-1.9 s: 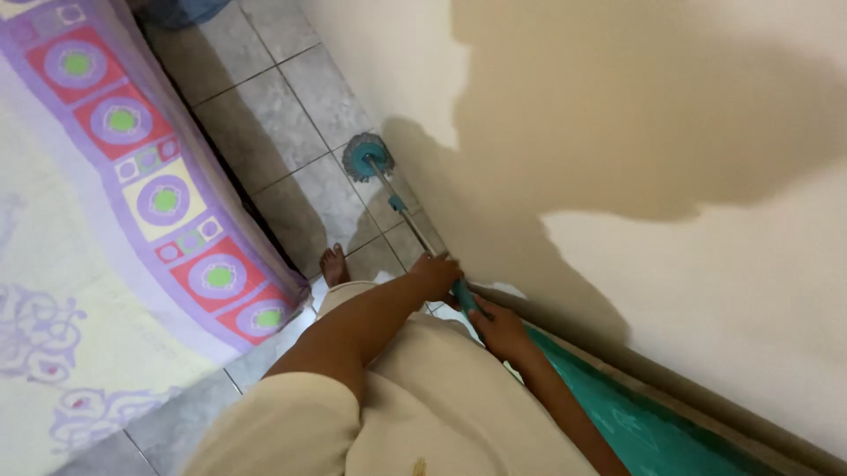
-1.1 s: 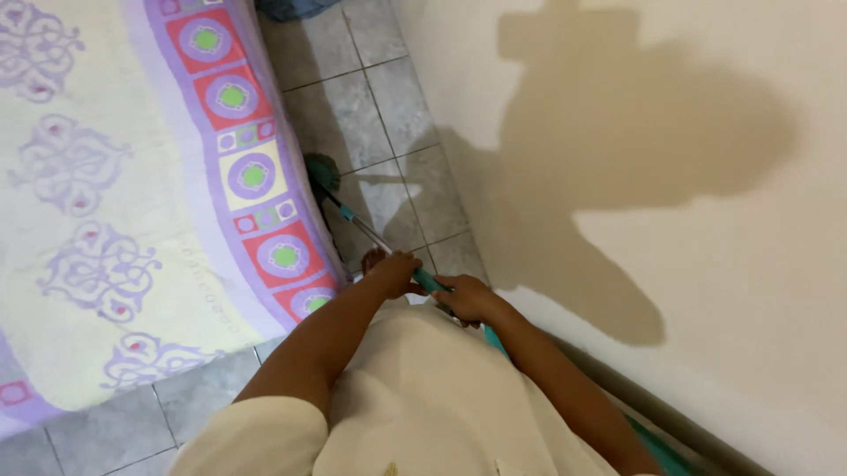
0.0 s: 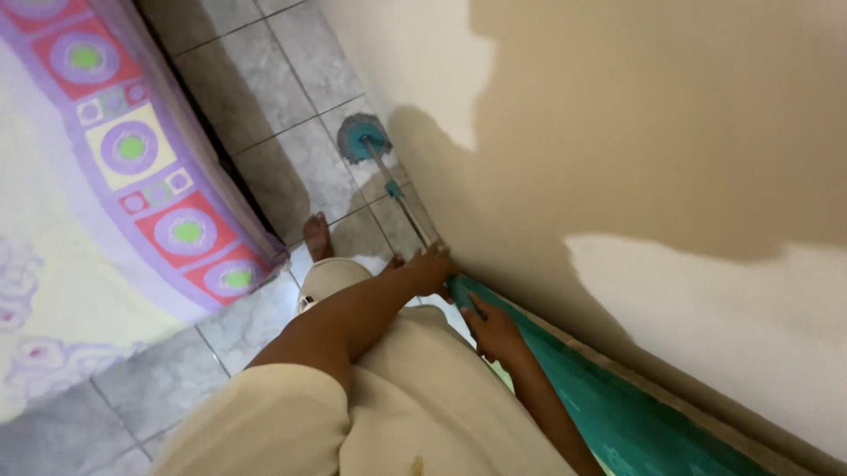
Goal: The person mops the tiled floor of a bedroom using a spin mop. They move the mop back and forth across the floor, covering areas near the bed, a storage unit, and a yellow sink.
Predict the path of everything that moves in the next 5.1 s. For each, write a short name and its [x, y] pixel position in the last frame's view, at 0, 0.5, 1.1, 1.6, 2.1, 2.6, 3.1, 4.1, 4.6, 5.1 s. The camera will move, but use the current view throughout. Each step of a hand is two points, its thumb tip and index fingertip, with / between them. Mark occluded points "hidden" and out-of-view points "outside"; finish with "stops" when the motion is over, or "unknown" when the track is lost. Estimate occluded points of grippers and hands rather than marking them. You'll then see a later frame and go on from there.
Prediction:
teal spin mop with metal handle: [396, 193] [351, 199] [267, 232] [344, 236] [351, 234] [283, 253] [334, 294] [405, 304] [349, 325] [408, 344]
left hand: [451, 300]/[462, 272] [412, 292]/[416, 268] [358, 300]/[363, 273] [406, 350]/[419, 322] [393, 346]/[411, 325] [364, 335]/[369, 307] [408, 362]/[415, 335] [448, 385]/[459, 359] [410, 384]/[415, 358] [468, 410]/[466, 391]
right hand: [465, 310]/[470, 299] [420, 305]/[424, 285] [353, 321]/[359, 304] [404, 366]/[410, 354] [383, 368]/[395, 355] [355, 361]/[362, 341] [426, 388]/[425, 371] [469, 430]/[468, 408] [428, 437]/[426, 408] [495, 455]/[496, 432]

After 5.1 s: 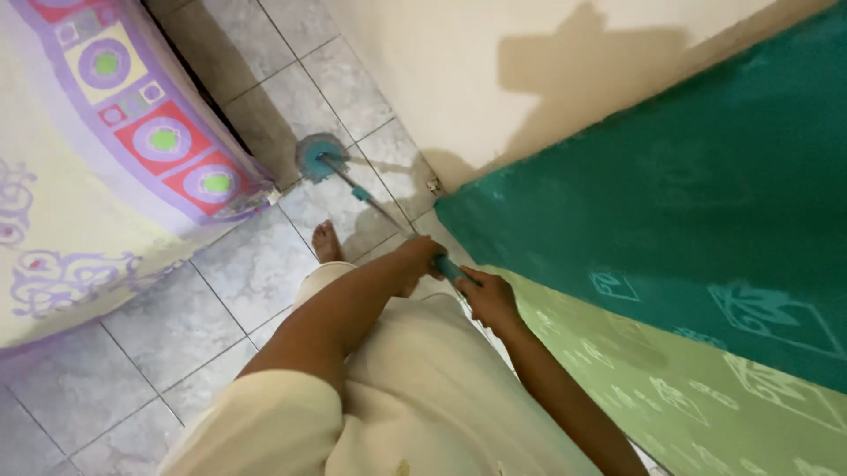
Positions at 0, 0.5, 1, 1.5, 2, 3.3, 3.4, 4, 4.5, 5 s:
teal spin mop with metal handle: [364, 197] [410, 201] [385, 220] [271, 295] [145, 384] outside outside outside outside outside
left hand: [444, 279]/[442, 264] [489, 273]/[484, 272] [445, 324]/[458, 299] [381, 362]/[382, 339] [287, 389]/[282, 363] [80, 424]/[84, 418] [51, 444]/[60, 436] outside outside outside
right hand: [456, 284]/[460, 271] [482, 290]/[491, 298] [437, 339]/[452, 321] [341, 416]/[349, 383] [255, 431]/[252, 403] [17, 386]/[16, 369] outside outside outside outside

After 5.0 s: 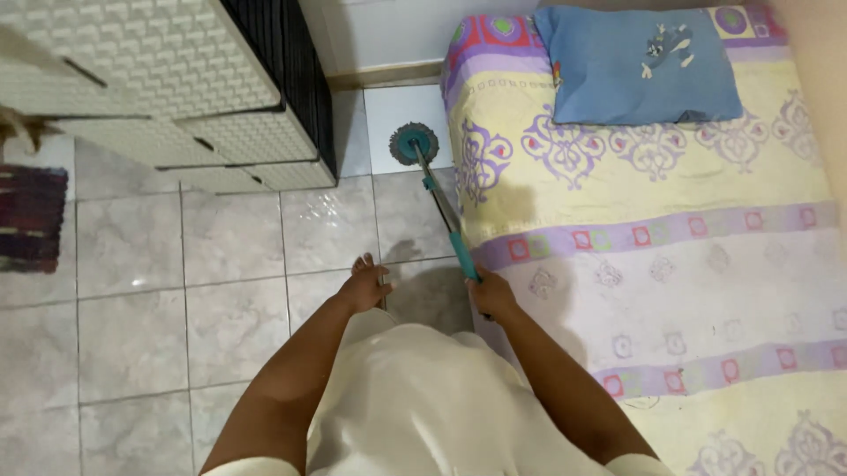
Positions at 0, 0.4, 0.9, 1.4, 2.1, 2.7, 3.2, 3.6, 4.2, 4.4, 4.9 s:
teal spin mop with metal handle: [433, 188] [406, 114] [427, 66] [443, 64] [375, 51] [389, 72] [441, 58] [440, 62] [402, 51] [369, 60] [381, 94]
left hand: [393, 286]/[386, 273] [371, 202]/[371, 191] [425, 154]/[430, 140] [460, 164]/[465, 162] [426, 158]/[428, 138] [431, 179]/[442, 172] [457, 170]/[470, 162] [462, 168]/[463, 155] [434, 153]/[435, 147] [408, 160]/[415, 149] [416, 190]/[431, 178]
right hand: [462, 283]/[469, 270] [435, 207]/[445, 202] [449, 156]/[469, 151] [468, 143]/[481, 149] [421, 108]/[429, 109] [439, 148]/[448, 150] [460, 107]/[483, 131] [456, 136]/[470, 137] [428, 132]/[441, 126] [412, 145]/[423, 135] [428, 194]/[433, 188]

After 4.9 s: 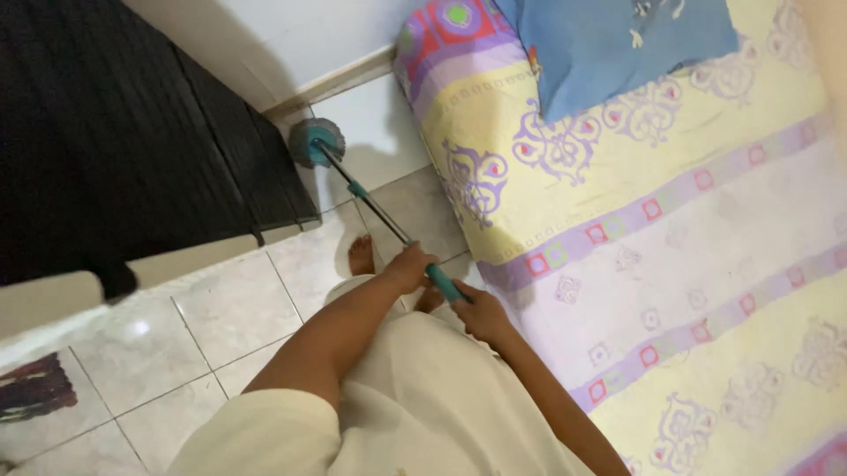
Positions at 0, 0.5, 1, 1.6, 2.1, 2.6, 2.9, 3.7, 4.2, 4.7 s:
teal spin mop with metal handle: [360, 193] [470, 224] [412, 248] [367, 276] [427, 273] [412, 276] [370, 310] [448, 320] [452, 310] [383, 370]
left hand: [431, 283]/[441, 260] [518, 331]/[518, 310] [480, 349]/[479, 313] [447, 377]/[451, 352] [462, 388]/[474, 369] [458, 385]/[469, 354] [448, 396]/[455, 367] [488, 428]/[497, 406] [483, 415]/[497, 389] [448, 446]/[457, 415]
right hand: [453, 305]/[452, 284] [531, 360]/[541, 335] [491, 371]/[493, 342] [453, 405]/[459, 378] [459, 418]/[474, 401] [458, 431]/[469, 402] [463, 445]/[464, 413] outside/[512, 455] [488, 464]/[500, 436] outside/[466, 465]

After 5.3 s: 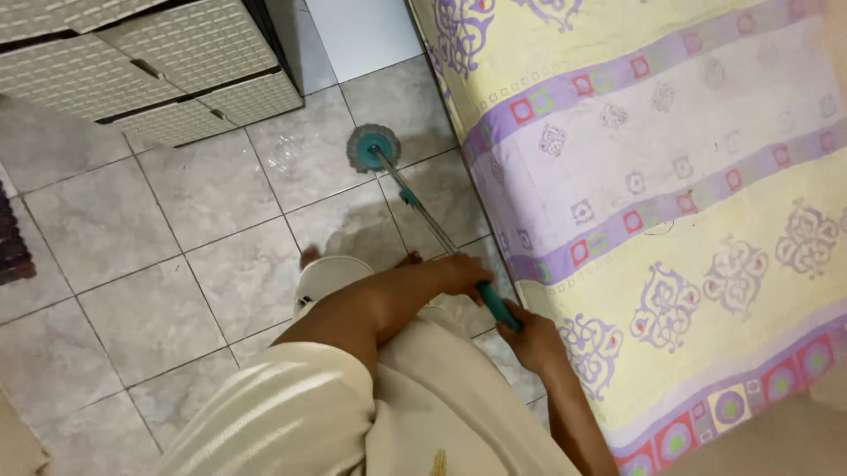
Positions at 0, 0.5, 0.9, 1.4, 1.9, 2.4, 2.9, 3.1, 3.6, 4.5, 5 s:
teal spin mop with metal handle: [410, 198] [313, 225] [179, 284] [61, 276] outside outside outside outside outside outside outside
left hand: [483, 307]/[489, 287] [397, 316]/[399, 294] [302, 334]/[309, 305] [197, 318]/[189, 294] [116, 295]/[105, 271] outside outside outside outside outside outside
right hand: [499, 323]/[504, 302] [391, 341]/[405, 315] [282, 378]/[294, 345] [178, 352]/[200, 313] [99, 277]/[138, 257] [37, 225]/[62, 207] outside/[41, 265] outside/[3, 231] outside outside outside

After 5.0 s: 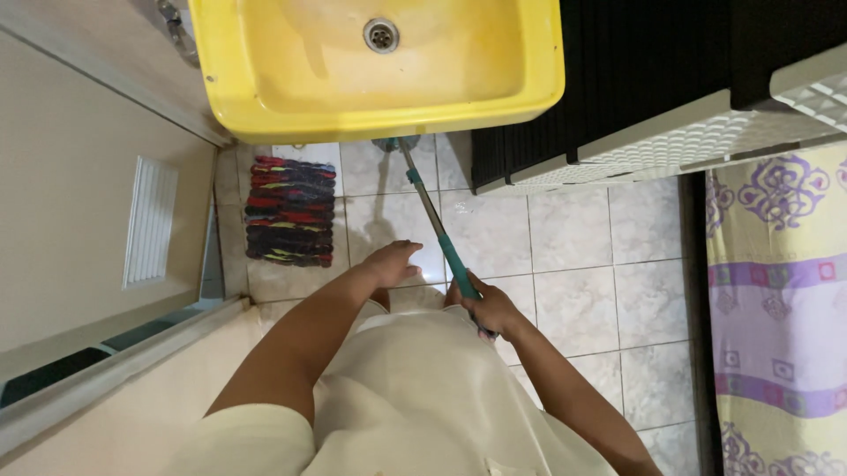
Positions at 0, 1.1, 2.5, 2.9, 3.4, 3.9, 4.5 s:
teal spin mop with metal handle: [416, 180] [390, 172] [436, 202] [399, 241] [501, 307] [452, 273] [415, 274]
left hand: [417, 269]/[421, 246] [431, 242]/[442, 227] [469, 295]/[481, 272] [462, 323]/[455, 298] [572, 386]/[568, 367] [499, 334]/[498, 309] [474, 335]/[478, 315]
right hand: [456, 304]/[464, 277] [462, 284]/[473, 253] [497, 334]/[508, 314] [498, 366]/[499, 335] [616, 431]/[616, 401] [548, 388]/[543, 355] [517, 390]/[515, 354]

